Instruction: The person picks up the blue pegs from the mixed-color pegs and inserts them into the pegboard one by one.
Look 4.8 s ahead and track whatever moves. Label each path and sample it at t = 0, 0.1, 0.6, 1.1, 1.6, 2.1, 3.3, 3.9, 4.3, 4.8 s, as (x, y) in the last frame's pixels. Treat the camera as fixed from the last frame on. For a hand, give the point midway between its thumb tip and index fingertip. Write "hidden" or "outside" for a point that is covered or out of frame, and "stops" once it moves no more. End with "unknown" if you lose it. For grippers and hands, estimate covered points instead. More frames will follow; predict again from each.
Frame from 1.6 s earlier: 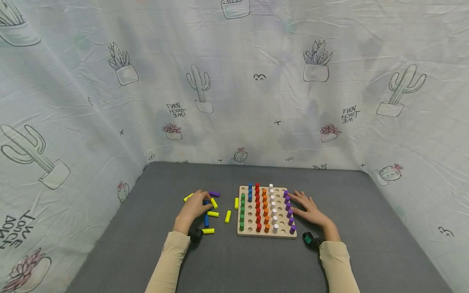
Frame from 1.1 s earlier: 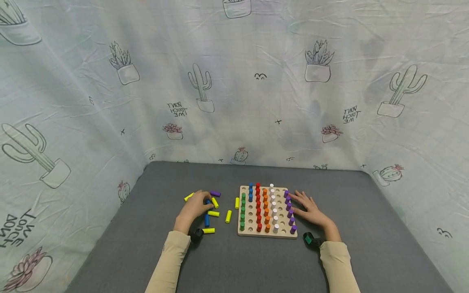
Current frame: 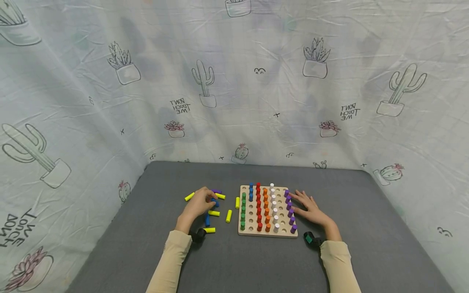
blue peg: (215, 203) (216, 203) (220, 199) (225, 198) (230, 192) (237, 191) (250, 197) (251, 200) stops
left hand: (213, 204) (214, 203) (218, 200) (224, 197) (231, 193) (238, 193) (251, 199) (252, 202) stops

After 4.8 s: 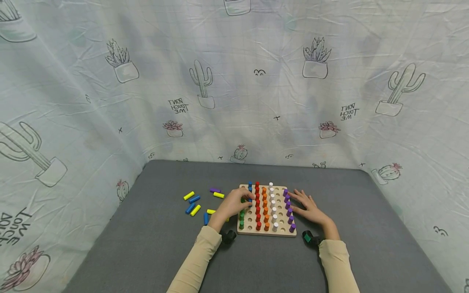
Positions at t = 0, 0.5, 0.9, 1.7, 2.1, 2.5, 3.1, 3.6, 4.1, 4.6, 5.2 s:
left hand: (252, 203) (251, 203) (246, 202) (232, 202) (226, 205) (220, 209) (213, 212) (209, 216) stops

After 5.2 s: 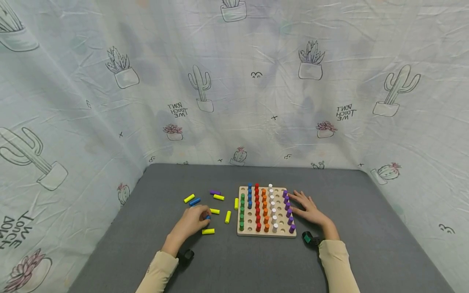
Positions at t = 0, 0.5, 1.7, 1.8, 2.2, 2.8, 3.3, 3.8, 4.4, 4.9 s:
blue peg: (208, 217) (213, 214) (227, 207) (227, 206) (232, 203) (240, 201) (246, 202) (249, 205) (250, 209) (250, 210)
left hand: (208, 221) (212, 217) (226, 209) (227, 208) (232, 206) (240, 204) (246, 204) (249, 208) (250, 211) (250, 212)

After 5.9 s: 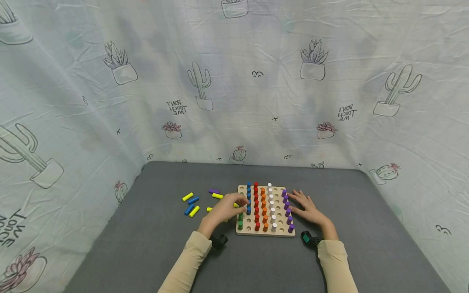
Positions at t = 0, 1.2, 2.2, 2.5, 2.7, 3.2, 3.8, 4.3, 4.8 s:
blue peg: (193, 200) (193, 200) (193, 200) (193, 200) (193, 200) (194, 199) (197, 198) (201, 196) (210, 193)
left hand: (245, 209) (221, 207) (201, 202) (197, 201) (196, 201) (194, 201) (196, 200) (201, 198) (210, 196)

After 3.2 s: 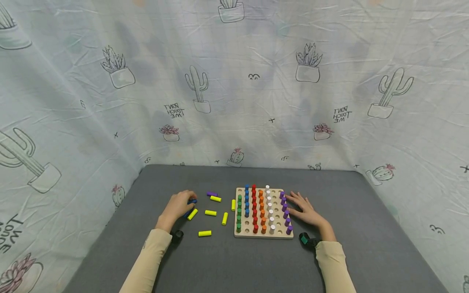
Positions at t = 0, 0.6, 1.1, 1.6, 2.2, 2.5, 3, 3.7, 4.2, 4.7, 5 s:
blue peg: (192, 201) (196, 200) (200, 198) (208, 195) (217, 196) (221, 197) (226, 198) (233, 201) (240, 204) (244, 207) (246, 210)
left hand: (192, 203) (194, 203) (199, 200) (208, 198) (216, 199) (219, 200) (225, 201) (233, 204) (239, 207) (244, 212) (246, 214)

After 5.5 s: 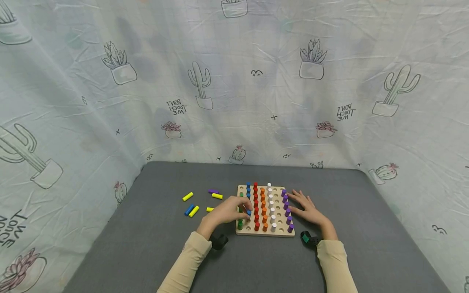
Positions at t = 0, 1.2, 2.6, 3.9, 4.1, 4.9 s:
left hand: (248, 216) (249, 220) (241, 214) (220, 213) (217, 213) (203, 213)

